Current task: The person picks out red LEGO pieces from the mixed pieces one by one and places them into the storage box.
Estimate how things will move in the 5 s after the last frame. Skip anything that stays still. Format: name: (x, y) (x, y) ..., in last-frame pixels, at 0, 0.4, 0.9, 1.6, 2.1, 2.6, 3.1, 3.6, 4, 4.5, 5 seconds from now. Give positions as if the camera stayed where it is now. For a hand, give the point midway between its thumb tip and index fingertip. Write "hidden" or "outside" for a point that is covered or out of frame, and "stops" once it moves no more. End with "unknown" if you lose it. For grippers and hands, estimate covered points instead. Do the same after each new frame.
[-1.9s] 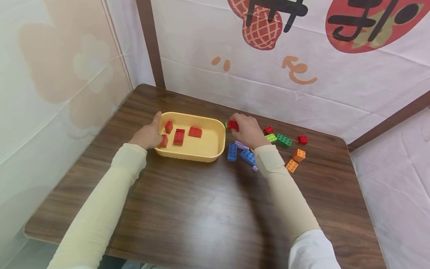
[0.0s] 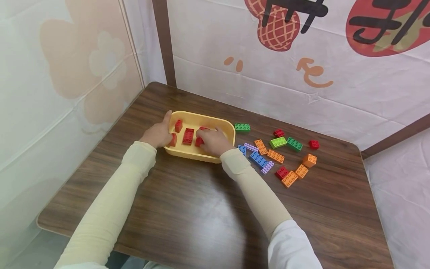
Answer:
red rectangular LEGO brick: (282, 173) (282, 173) (282, 173) (282, 173) (282, 173) (282, 173) (282, 170) (281, 169) (284, 166) (275, 159) (256, 151)
right hand: (190, 143) (190, 143) (197, 135) (220, 135) (257, 148) (275, 169) (272, 167) (270, 169) (273, 165) (263, 160) (246, 152)

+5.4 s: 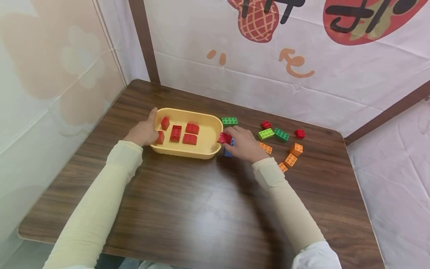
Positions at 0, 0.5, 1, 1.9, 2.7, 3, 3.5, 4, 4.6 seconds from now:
red rectangular LEGO brick: (225, 138) (206, 138) (191, 143) (187, 147) stops
small square red LEGO brick: (266, 125) (266, 125) (266, 125) (266, 125) (266, 125) (266, 125) (266, 126) (266, 121) (270, 117)
right hand: (214, 139) (196, 141) (180, 145) (179, 146) (231, 124) (250, 122) (260, 126) (257, 126) (259, 116)

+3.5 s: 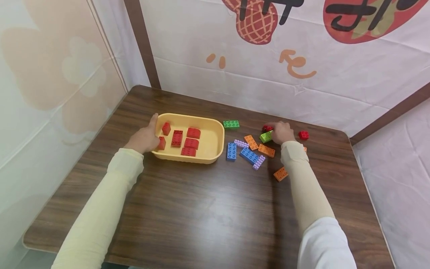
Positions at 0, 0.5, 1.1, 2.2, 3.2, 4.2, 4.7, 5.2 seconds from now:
small square red LEGO brick: (268, 128) (268, 123) (271, 119) (244, 118) (211, 126) (207, 137) stops
right hand: (262, 129) (258, 128) (260, 118) (231, 117) (199, 127) (196, 135) (202, 138) (199, 140)

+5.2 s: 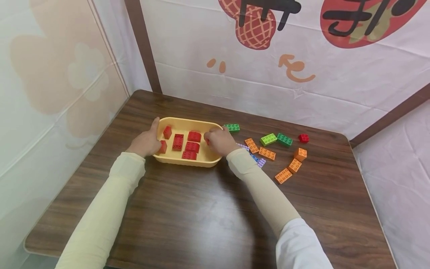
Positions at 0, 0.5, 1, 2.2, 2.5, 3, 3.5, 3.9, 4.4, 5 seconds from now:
small square red LEGO brick: (304, 138) (304, 138) hidden (310, 141) (312, 141) (304, 139) (291, 134) (278, 130) (261, 129) (238, 130)
right hand: (200, 143) (216, 126) (272, 120) (301, 139) (302, 139) (293, 137) (279, 133) (267, 129) (249, 129) (224, 131)

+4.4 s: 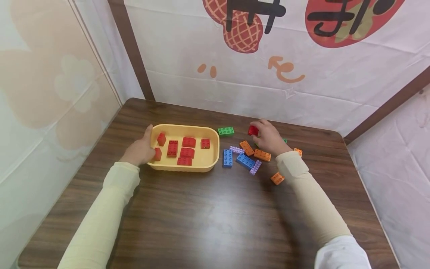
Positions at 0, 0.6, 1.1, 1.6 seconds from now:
small square red LEGO brick: (253, 131) (229, 133) (209, 145) (200, 154)
right hand: (242, 131) (217, 134) (198, 146) (189, 156)

